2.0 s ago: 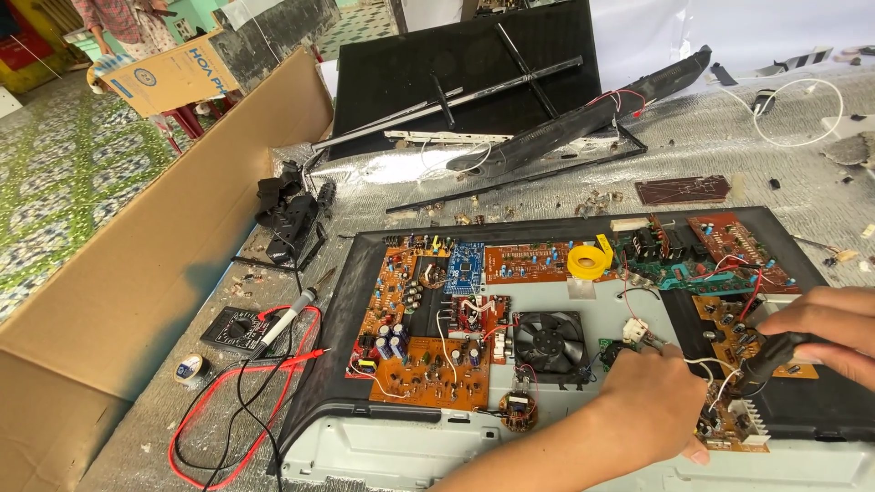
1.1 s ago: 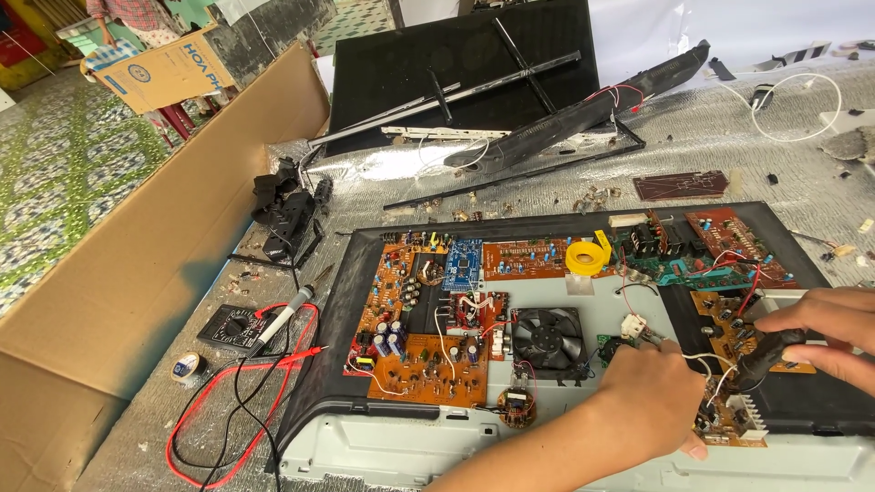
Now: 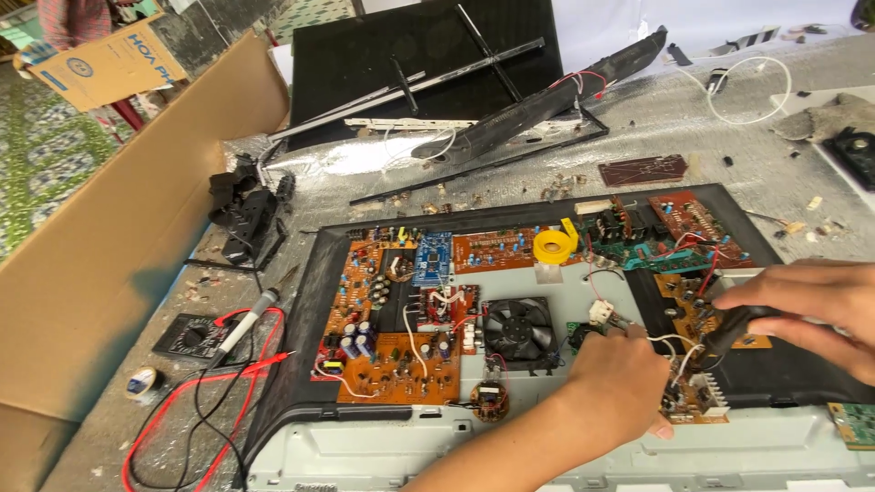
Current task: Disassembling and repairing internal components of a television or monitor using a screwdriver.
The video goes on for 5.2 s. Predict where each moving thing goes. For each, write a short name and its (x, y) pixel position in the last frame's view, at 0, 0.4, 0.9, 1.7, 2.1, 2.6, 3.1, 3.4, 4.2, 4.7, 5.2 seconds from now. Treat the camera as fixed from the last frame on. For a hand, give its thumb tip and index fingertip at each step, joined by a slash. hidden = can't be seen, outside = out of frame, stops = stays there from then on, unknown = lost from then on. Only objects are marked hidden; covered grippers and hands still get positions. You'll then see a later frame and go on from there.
black-handled screwdriver: (719, 339) (734, 335) (723, 336) (736, 332) (731, 334) (725, 345) (713, 345) (714, 348) (720, 341) (727, 341) (731, 341)
left hand: (672, 435)/(642, 380) (668, 439)/(627, 383) (668, 438)/(626, 386) (662, 438)/(618, 381) (665, 439)/(617, 381) (667, 435)/(625, 386) (669, 436)/(628, 385) (667, 436)/(631, 384) (671, 439)/(628, 390) stops
right hand: (752, 329)/(724, 305) (741, 344)/(748, 323) (750, 338)/(728, 313) (739, 342)/(786, 317) (750, 336)/(772, 322) (743, 357)/(754, 330) (726, 359)/(765, 341) (742, 355)/(734, 334) (737, 353)/(773, 318) (753, 354)/(792, 328) (760, 344)/(774, 324)

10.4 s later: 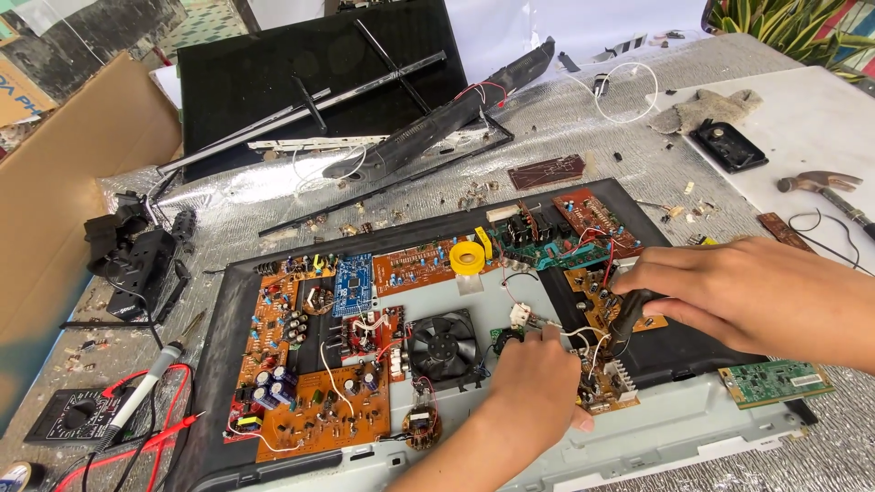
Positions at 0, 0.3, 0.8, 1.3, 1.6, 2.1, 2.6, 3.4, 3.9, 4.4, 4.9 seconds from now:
right hand: (651, 312)/(617, 295) (644, 320)/(625, 296) (654, 315)/(620, 297) (645, 324)/(652, 298) (644, 332)/(669, 302) (642, 327)/(663, 298) (647, 335)/(678, 302) (651, 315)/(616, 286) (648, 296)/(633, 279) (655, 302)/(633, 279) (654, 306)/(655, 289)

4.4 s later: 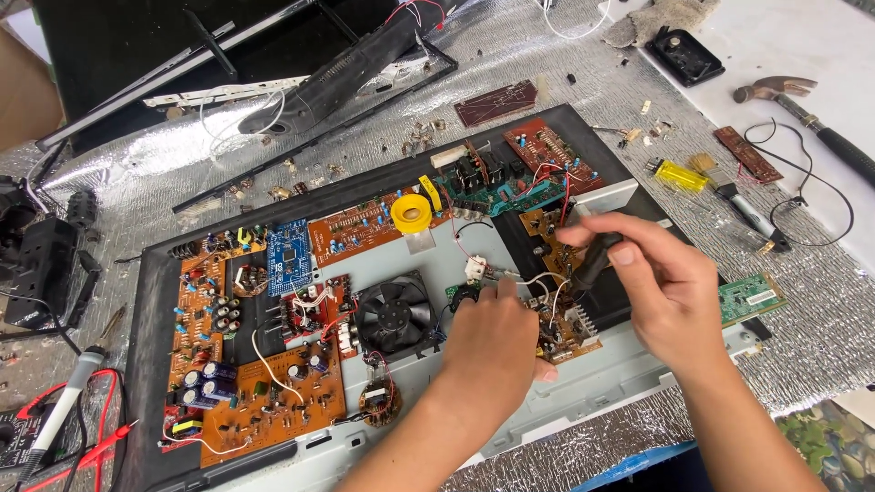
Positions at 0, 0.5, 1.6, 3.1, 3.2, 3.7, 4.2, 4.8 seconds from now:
black-handled screwdriver: (588, 269) (593, 272) (580, 272) (578, 282) (574, 280) (570, 280) (580, 280) (584, 283)
right hand: (610, 249)/(586, 224) (609, 253)/(610, 232) (604, 259)/(588, 230) (599, 284)/(649, 253) (597, 282)/(634, 253) (597, 268)/(587, 248) (605, 272)/(618, 248) (611, 289)/(623, 265)

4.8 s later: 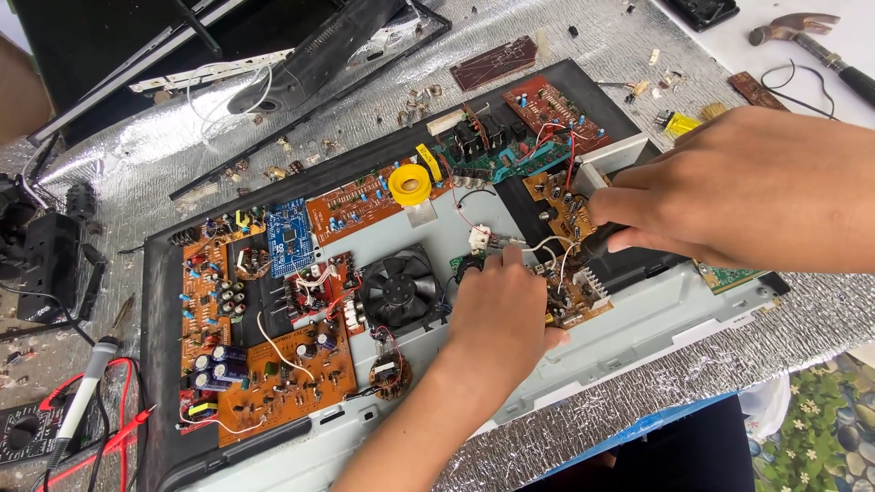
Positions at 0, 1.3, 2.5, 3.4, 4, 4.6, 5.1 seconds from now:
black-handled screwdriver: (595, 243) (586, 249) (574, 263) (574, 249) hidden hidden (587, 249)
right hand: (624, 248)/(637, 221) (593, 241)/(641, 207) (588, 268)/(621, 238) (572, 219)/(607, 230) (569, 233)/(600, 242) (586, 247)/(604, 254) (574, 214)/(598, 228)

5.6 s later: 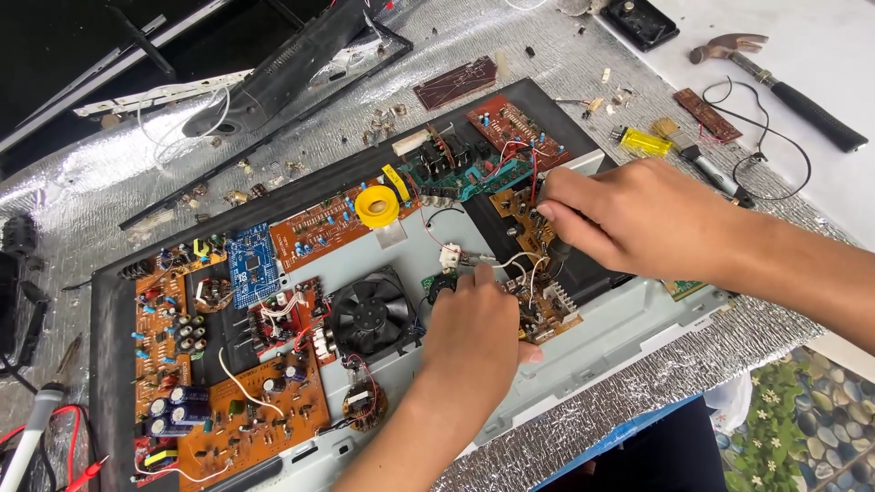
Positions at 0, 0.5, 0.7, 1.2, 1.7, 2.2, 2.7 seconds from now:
left hand: (541, 356)/(494, 321) (540, 357)/(493, 319) (539, 357)/(492, 323) (539, 356)/(491, 321) (538, 356)/(494, 322) (536, 357)/(490, 323) (534, 351)/(487, 303)
right hand: (548, 218)/(569, 219) (541, 248)/(561, 230) (595, 265)/(564, 235) (580, 245)/(569, 235) (577, 251)/(554, 221) (558, 260)/(574, 232) (568, 259)/(549, 219)

